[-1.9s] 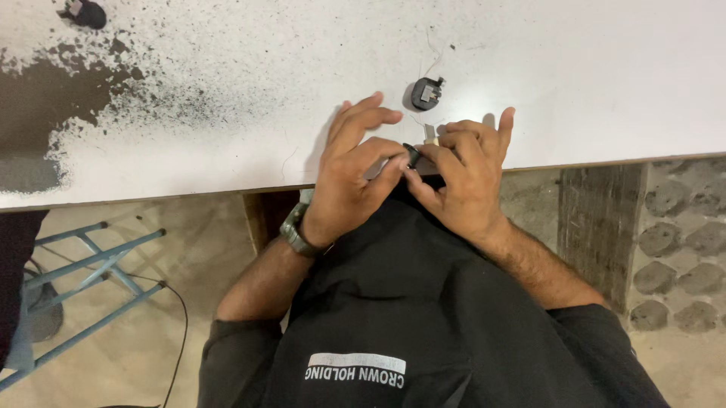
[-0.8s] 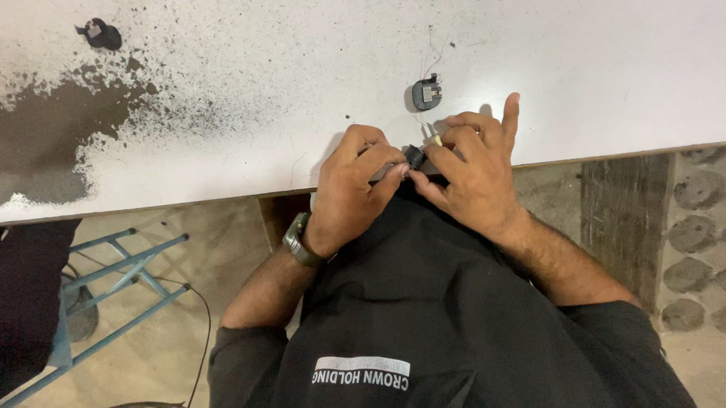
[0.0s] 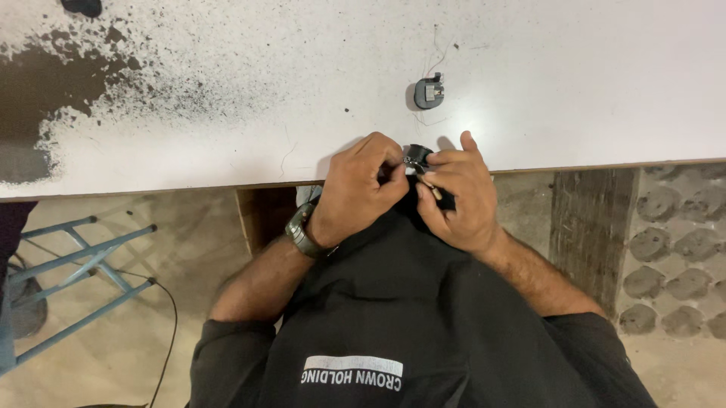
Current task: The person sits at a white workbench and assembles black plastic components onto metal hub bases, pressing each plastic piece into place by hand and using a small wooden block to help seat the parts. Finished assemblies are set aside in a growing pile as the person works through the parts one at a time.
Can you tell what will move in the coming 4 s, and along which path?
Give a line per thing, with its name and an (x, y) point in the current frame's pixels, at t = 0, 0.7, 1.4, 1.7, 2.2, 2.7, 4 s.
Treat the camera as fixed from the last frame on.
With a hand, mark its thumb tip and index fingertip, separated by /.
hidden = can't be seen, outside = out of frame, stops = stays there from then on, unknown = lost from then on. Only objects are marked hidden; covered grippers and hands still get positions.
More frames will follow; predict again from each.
small knife with taped handle: (432, 189) (503, 123) (438, 124) (445, 124) (446, 125) (446, 125) (437, 179)
black plastic bobbin: (416, 158) (494, 98) (535, 61) stops
black plastic bobbin: (429, 93) (429, 93) (422, 144) (427, 140) (429, 140) (423, 140) (423, 135)
left hand: (401, 166)/(394, 163) (429, 121)/(400, 89) (397, 166)/(414, 116) (406, 153)/(420, 136) (407, 152)/(419, 136) (400, 150)/(415, 115) (402, 161)/(404, 153)
right hand: (422, 185)/(428, 177) (496, 118)/(500, 108) (416, 160)/(431, 132) (422, 161)/(433, 133) (422, 160)/(433, 134) (422, 159)/(433, 134) (426, 167)/(431, 160)

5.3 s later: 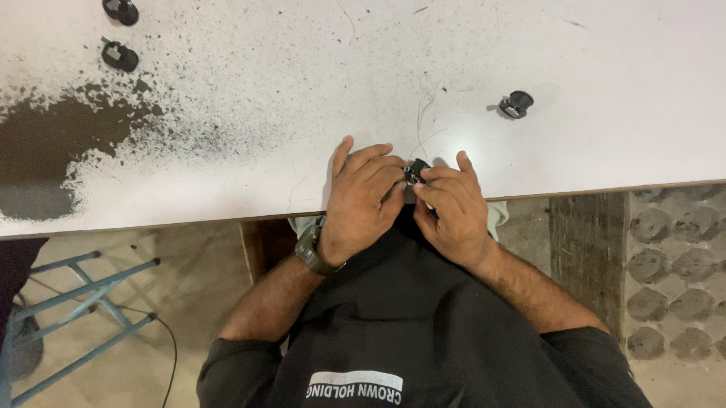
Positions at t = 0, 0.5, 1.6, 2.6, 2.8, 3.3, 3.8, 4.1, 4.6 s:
small knife with taped handle: (429, 204) (441, 150) (433, 154) (429, 206) (430, 205) (435, 201) (430, 143) (440, 157) (451, 156)
black plastic bobbin: (119, 57) (119, 57) (119, 57) (119, 57) (119, 57) (119, 57) (119, 57) (212, 91) (340, 139)
black plastic bobbin: (120, 10) (120, 10) (120, 10) (120, 10) (120, 10) (120, 10) (120, 10) (271, 45) (371, 99)
left hand: (401, 184)/(404, 176) (410, 160)/(404, 161) (404, 178)/(403, 170) (400, 184)/(397, 181) (400, 184)/(395, 180) (407, 187)/(404, 182) (154, 14)/outside (323, 89)/(289, 27) (359, 151)/(340, 117)
right hand: (422, 192)/(420, 190) (415, 182)/(428, 160) (408, 188)/(424, 169) (420, 198)/(423, 192) (421, 199)/(425, 193) (425, 191)/(426, 185) (432, 151)/(437, 138) (440, 163)/(446, 148) (453, 172)/(446, 167)

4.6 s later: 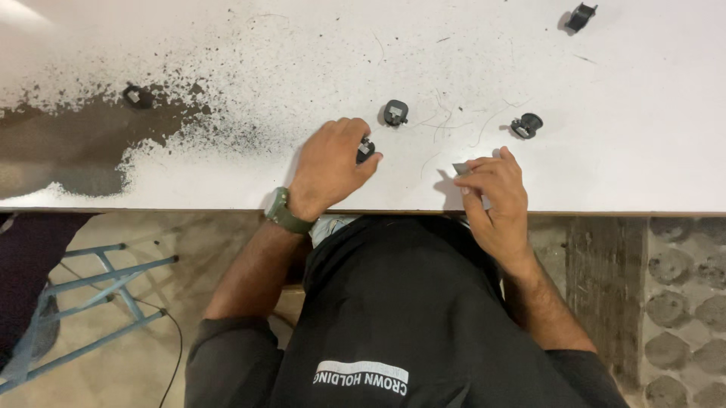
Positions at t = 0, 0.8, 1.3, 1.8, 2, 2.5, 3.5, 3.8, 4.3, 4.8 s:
small knife with taped handle: (465, 171) (442, 175) (436, 217) (433, 220) (433, 219) (427, 222) (439, 172) (436, 173) (428, 173) (432, 220)
black plastic bobbin: (364, 150) (417, 187) (416, 187) (417, 187) (415, 186) (413, 188) (418, 186) (417, 187) stops
left hand: (381, 161)/(366, 129) (405, 203)/(407, 193) (405, 202)/(406, 198) (408, 197)/(404, 194) (403, 198)/(401, 195) (402, 200)/(401, 196) (400, 195)/(400, 181) (398, 193)/(398, 187) (399, 193)/(401, 185) (403, 200)/(397, 195)
right hand: (467, 187)/(459, 181) (421, 207)/(434, 185) (427, 211)/(429, 205) (423, 211)/(427, 208) (425, 211)/(427, 208) (420, 207)/(418, 206) (415, 200)/(429, 182) (413, 201)/(427, 184) (412, 207)/(422, 181) (423, 216)/(428, 208)

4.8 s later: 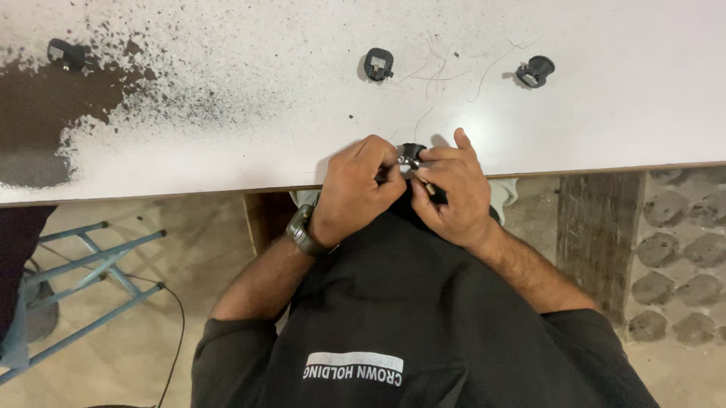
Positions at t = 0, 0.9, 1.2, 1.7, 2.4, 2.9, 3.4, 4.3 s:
small knife with taped handle: (428, 186) (437, 183) (439, 184) (458, 134) (433, 125) (431, 182) (427, 185) (439, 141)
black plastic bobbin: (411, 156) (417, 153) (421, 154) (496, 88) stops
black plastic bobbin: (379, 65) (379, 65) (379, 65) (383, 62) (414, 147) (411, 148) (408, 148) (406, 143)
left hand: (394, 166)/(387, 161) (405, 164)/(397, 158) (407, 166)/(401, 162) (374, 71)/(394, 63) (399, 158)/(400, 148) (395, 165)/(393, 162) (395, 162)/(392, 159) (383, 152)/(382, 133)
right hand: (417, 181)/(422, 174) (421, 169)/(424, 166) (423, 171)/(427, 168) (461, 153)/(452, 143) (408, 164)/(420, 135) (420, 174)/(424, 168) (416, 175)/(421, 171) (434, 160)/(426, 149)

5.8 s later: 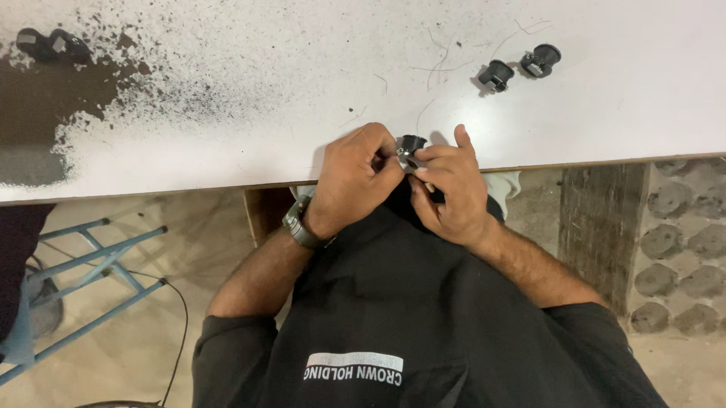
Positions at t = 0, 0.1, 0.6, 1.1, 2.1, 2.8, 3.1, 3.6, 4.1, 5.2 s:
small knife with taped handle: (427, 185) (426, 185) (432, 180) (422, 134) (472, 132) (443, 119) (436, 174) (435, 175) (435, 189) (432, 117)
black plastic bobbin: (411, 147) (411, 147) (416, 141) (496, 17) stops
black plastic bobbin: (69, 48) (69, 48) (69, 48) (87, 36) (406, 129) (413, 137) stops
left hand: (397, 154)/(386, 155) (395, 156)/(385, 158) (401, 157)/(393, 156) (107, 13)/outside (421, 151)/(406, 120) (394, 150)/(392, 147) (398, 154)/(396, 148) (404, 156)/(404, 155) (395, 153)/(394, 146) (392, 146)/(393, 134)
right hand: (418, 177)/(419, 172) (418, 175)/(418, 171) (424, 164)/(424, 162) (426, 141)/(434, 131) (460, 159)/(462, 143) (417, 161)/(433, 133) (427, 170)/(434, 161) (420, 166)/(427, 161) (418, 169)/(422, 169) (408, 153)/(420, 127)

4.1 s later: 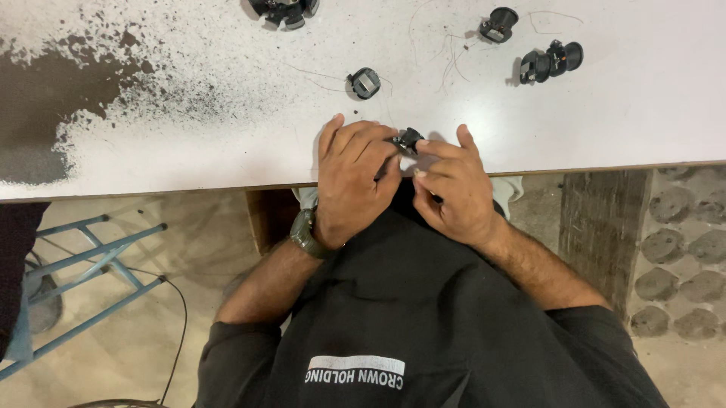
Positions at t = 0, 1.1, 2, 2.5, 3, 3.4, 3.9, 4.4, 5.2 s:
small knife with taped handle: (433, 195) (432, 123) (425, 132) (427, 190) (428, 175) (432, 181) (467, 114) (437, 126) (451, 127)
black plastic bobbin: (408, 141) (409, 144) (404, 156) (412, 148) (408, 142) (405, 143) (509, 50) stops
black plastic bobbin: (364, 83) (364, 83) (364, 83) (364, 83) (364, 83) (364, 83) (361, 81) (410, 146) (417, 148)
left hand: (394, 158)/(393, 152) (390, 152)/(391, 140) (383, 162)/(377, 158) (396, 167)/(390, 159) (395, 156)/(384, 156) (392, 158)/(384, 155) (372, 100)/(359, 63) (404, 171)/(410, 118) (401, 165)/(403, 154)
right hand: (416, 175)/(421, 175) (407, 159)/(419, 133) (407, 171)/(415, 143) (417, 182)/(423, 176) (421, 170)/(423, 162) (418, 167)/(418, 164) (468, 132)/(459, 124) (412, 165)/(424, 138) (423, 166)/(438, 143)

